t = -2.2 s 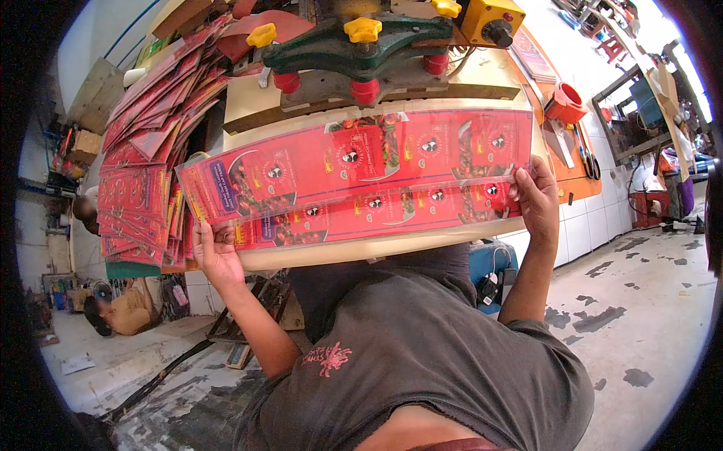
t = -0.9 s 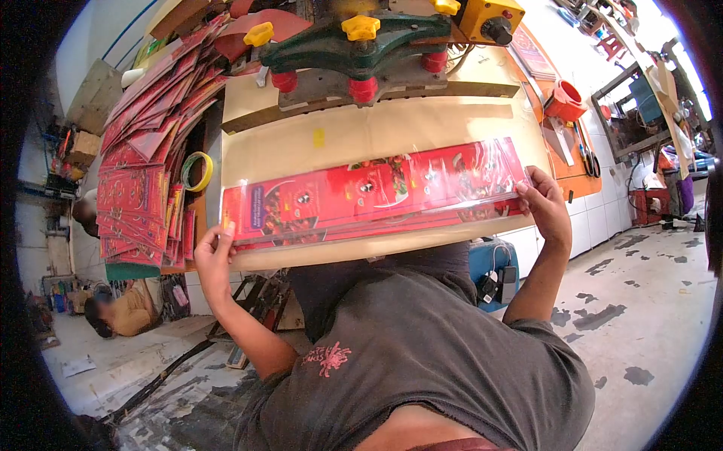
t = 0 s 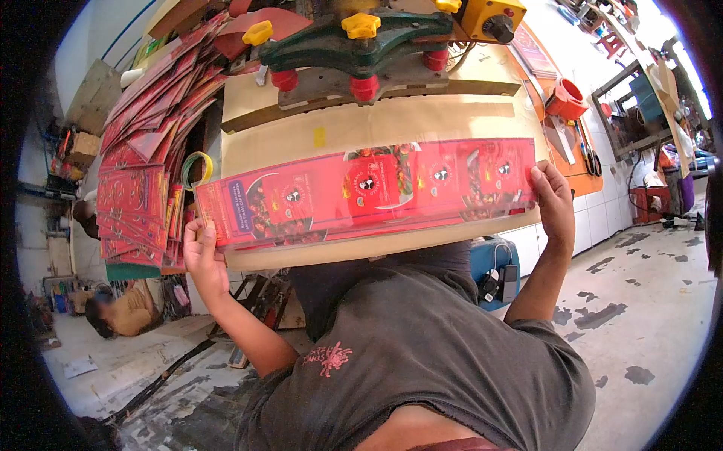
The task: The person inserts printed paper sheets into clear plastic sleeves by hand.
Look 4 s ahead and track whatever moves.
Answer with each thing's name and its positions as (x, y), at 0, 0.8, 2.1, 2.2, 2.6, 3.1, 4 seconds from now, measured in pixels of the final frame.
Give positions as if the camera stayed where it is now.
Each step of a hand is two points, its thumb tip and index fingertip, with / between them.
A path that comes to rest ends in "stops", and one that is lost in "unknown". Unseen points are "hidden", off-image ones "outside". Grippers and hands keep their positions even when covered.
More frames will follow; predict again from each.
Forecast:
long red printed sheet in clear plastic sleeve: (366, 185) (387, 181) (366, 188) (361, 185) (378, 165) (381, 128) (373, 131)
left hand: (208, 227)/(204, 220) (198, 230)/(196, 217) (211, 211)/(212, 216) (210, 210)/(212, 211) (231, 185)/(220, 166) (241, 154)/(236, 145) (240, 152)/(235, 149)
right hand: (534, 169)/(528, 177) (550, 164)/(543, 175) (547, 157)/(536, 151) (546, 156)/(535, 149) (521, 143)/(522, 156) (506, 116)/(505, 108) (504, 114)/(504, 110)

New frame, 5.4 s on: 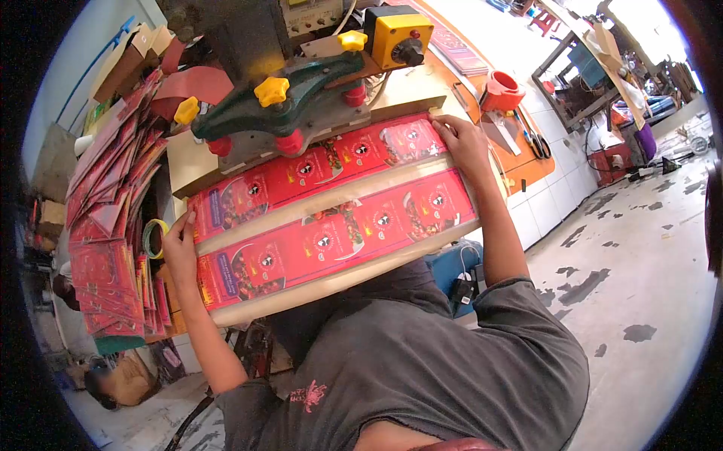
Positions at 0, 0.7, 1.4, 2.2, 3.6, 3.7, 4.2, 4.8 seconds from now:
left hand: (191, 215)/(188, 210) (191, 218)/(188, 213) (191, 215)/(188, 211) (191, 231)/(190, 223) stops
right hand: (436, 125)/(437, 120) (433, 123)/(432, 117) (440, 124)/(441, 118) (447, 139)/(443, 130) stops

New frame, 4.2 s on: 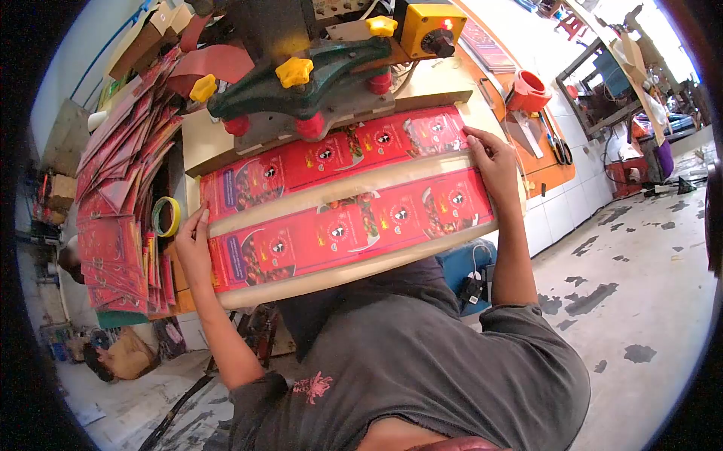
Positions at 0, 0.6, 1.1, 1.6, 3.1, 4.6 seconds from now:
long red printed sheet in clear plastic sleeve: (329, 154) (328, 154) (328, 152) (329, 154) (324, 158) (326, 295)
left hand: (202, 215)/(201, 207) (202, 215)/(201, 205) (204, 214)/(202, 206) (203, 216)/(202, 205) (209, 195)/(201, 185) (352, 198)/(351, 189)
right hand: (473, 139)/(469, 129) (473, 139)/(468, 130) (473, 139)/(468, 130) (473, 140)/(469, 131) (465, 119)/(463, 109) (384, 232)/(371, 228)

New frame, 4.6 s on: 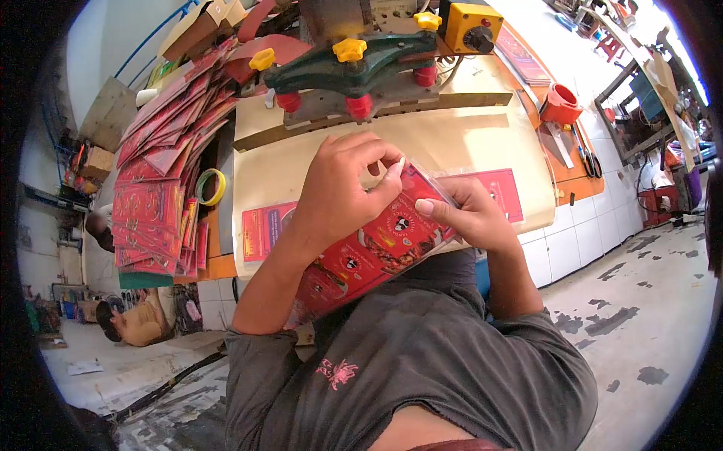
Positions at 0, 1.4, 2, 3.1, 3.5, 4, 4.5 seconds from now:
long red printed sheet in clear plastic sleeve: (359, 259) (520, 216) (516, 183) (360, 196) (211, 243) (288, 227) (351, 255)
left hand: (395, 170)/(395, 163) (132, 298)/(132, 300) (140, 302)/(143, 298) (306, 262)/(322, 237) (154, 269)/(157, 251) (226, 236)/(230, 241) (336, 228)/(329, 228)
right hand: (420, 206)/(408, 205) (625, 169)/(616, 156) (627, 170)/(619, 159) (535, 152)/(522, 141) (469, 204)/(454, 199) (502, 191)/(475, 172) (499, 152)/(481, 153)

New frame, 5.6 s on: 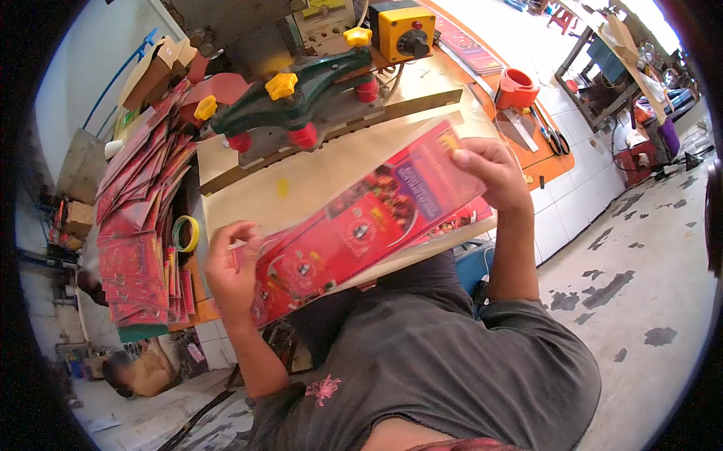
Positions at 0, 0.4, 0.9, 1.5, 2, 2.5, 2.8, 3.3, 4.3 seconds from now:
long red printed sheet in clear plastic sleeve: (313, 262) (341, 188) (311, 199) (345, 201) (330, 171) (331, 171) (325, 173) stops
left hand: (255, 237)/(246, 229) (195, 239)/(193, 228) (193, 248)/(198, 240) (222, 240)/(212, 234) (221, 212)/(218, 205) stops
right hand: (460, 154)/(442, 159) (536, 142)/(517, 127) (530, 137)/(513, 124) (474, 150)/(477, 147) (447, 125)/(449, 121) stops

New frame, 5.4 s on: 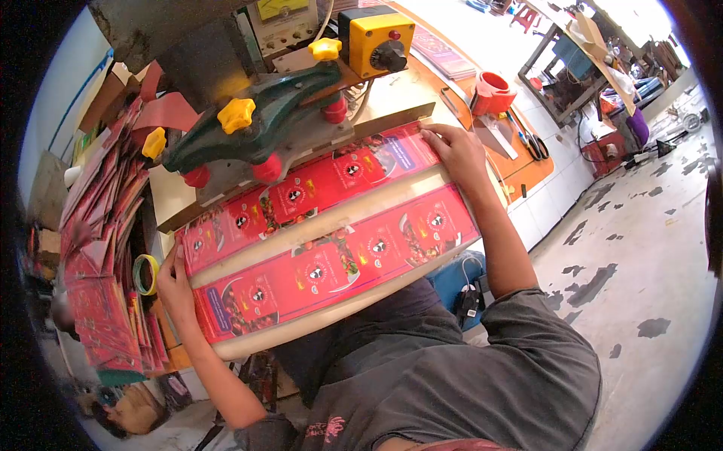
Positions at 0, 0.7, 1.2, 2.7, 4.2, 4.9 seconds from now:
left hand: (178, 249)/(175, 242) (178, 252)/(176, 246) (179, 251)/(175, 243) (183, 267)/(181, 257) (183, 264)/(179, 258) (180, 249)/(176, 242)
right hand: (426, 133)/(426, 131) (425, 132)/(426, 126) (424, 133)/(427, 127) (435, 147)/(430, 139) (436, 146)/(430, 136) (425, 138)/(422, 128)

